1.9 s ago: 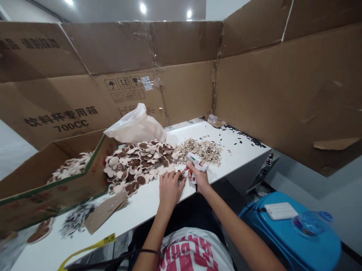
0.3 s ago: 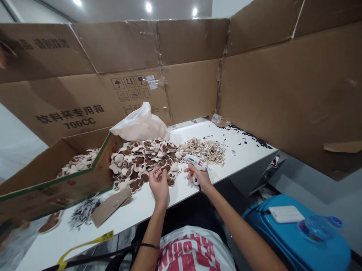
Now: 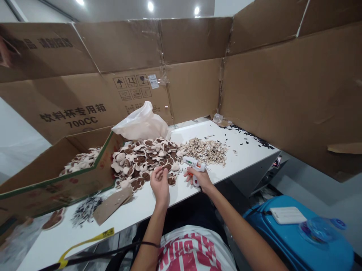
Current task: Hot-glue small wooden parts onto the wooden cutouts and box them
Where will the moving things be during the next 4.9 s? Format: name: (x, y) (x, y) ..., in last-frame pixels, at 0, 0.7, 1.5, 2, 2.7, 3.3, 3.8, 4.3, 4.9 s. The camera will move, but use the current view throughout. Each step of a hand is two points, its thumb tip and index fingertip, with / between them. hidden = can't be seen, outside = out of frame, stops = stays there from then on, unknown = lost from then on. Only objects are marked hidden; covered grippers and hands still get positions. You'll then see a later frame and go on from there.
white hot glue gun: (195, 165) (190, 170) (190, 171) (190, 170) (190, 169) (199, 164) (200, 161) (198, 162) (205, 160)
brown and cream cutout: (164, 169) (165, 168) (166, 167) (166, 168) (166, 167) (167, 168) (181, 172) (183, 173) (189, 164)
left hand: (166, 168)/(162, 168) (167, 168)/(162, 166) (166, 168)/(162, 167) (167, 168)/(162, 167) (167, 168)/(162, 167) (167, 168)/(164, 166) (180, 171)/(180, 168) (182, 172)/(181, 169) (180, 175)/(180, 172)
right hand: (187, 168)/(186, 171) (184, 177)/(185, 184) (185, 178)/(186, 186) (185, 177)/(186, 186) (186, 178)/(186, 185) (190, 165)/(189, 170) (191, 164)/(189, 167) (188, 167)/(190, 169) (194, 161)/(196, 164)

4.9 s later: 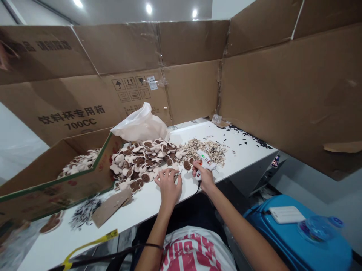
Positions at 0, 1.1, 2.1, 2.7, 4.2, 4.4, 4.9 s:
left hand: (179, 176)/(180, 173) (187, 179)/(187, 180) (183, 175)/(182, 173) stops

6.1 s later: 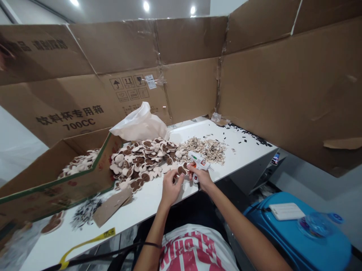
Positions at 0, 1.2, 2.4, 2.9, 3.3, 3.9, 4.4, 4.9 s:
left hand: (183, 174)/(183, 177) (184, 174)/(182, 182) (179, 172)/(178, 181) (178, 172)/(178, 181) (179, 172)/(178, 182) (179, 173)/(180, 180) (171, 170)/(174, 179) (177, 171)/(179, 178)

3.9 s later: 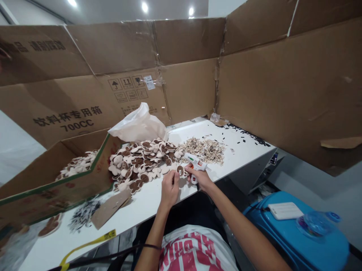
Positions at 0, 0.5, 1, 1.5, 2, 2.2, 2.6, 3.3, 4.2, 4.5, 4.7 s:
left hand: (178, 173)/(179, 181) (170, 171)/(173, 180) (176, 172)/(178, 179) (178, 173)/(177, 183) (176, 172)/(177, 182) (178, 172)/(178, 182) stops

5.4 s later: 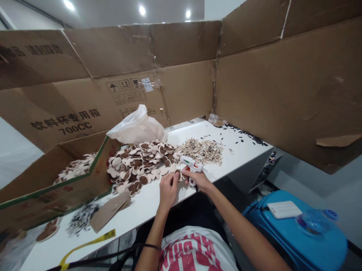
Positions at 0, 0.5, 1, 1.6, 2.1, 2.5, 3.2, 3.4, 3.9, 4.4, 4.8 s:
brown and cream cutout: (179, 175) (180, 176) (180, 175) (180, 175) (180, 175) (181, 175) (180, 175) (179, 175) (177, 178) (139, 176) (66, 161)
left hand: (177, 174)/(177, 184) (177, 174)/(178, 184) (177, 174)/(178, 185) (177, 174)/(177, 185) (177, 174)/(177, 184) (177, 175)/(179, 181) (177, 174)/(178, 184) (177, 174)/(178, 184) (180, 176)/(181, 178) (144, 178)/(135, 180) (71, 163)/(41, 166)
right hand: (182, 171)/(184, 174) (182, 171)/(184, 173) (182, 170)/(184, 173) (182, 170)/(185, 172) (182, 170)/(184, 172) (183, 169)/(185, 172) (182, 170)/(185, 171) (182, 170)/(184, 173) (182, 171)/(184, 173) (186, 166)/(187, 170) (187, 165)/(187, 170)

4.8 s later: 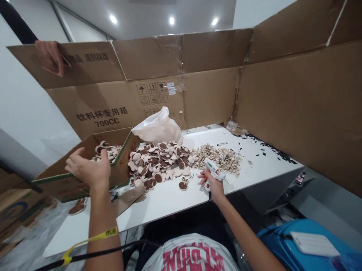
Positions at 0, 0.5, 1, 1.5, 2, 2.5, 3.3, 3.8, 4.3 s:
white hot glue gun: (214, 169) (211, 167) (208, 167) (205, 170) (202, 175) stops
brown and cream cutout: (183, 184) (183, 184) (184, 180) (176, 171) stops
left hand: (105, 150)/(85, 149) (181, 171)/(181, 171) (188, 181)/(186, 177) (181, 168)/(178, 168) (179, 171)/(174, 169) stops
right hand: (203, 168)/(203, 173) (200, 172)/(201, 171) (199, 171)/(198, 176) (197, 175)/(197, 183) (195, 180)/(196, 190) (195, 182)/(197, 193) stops

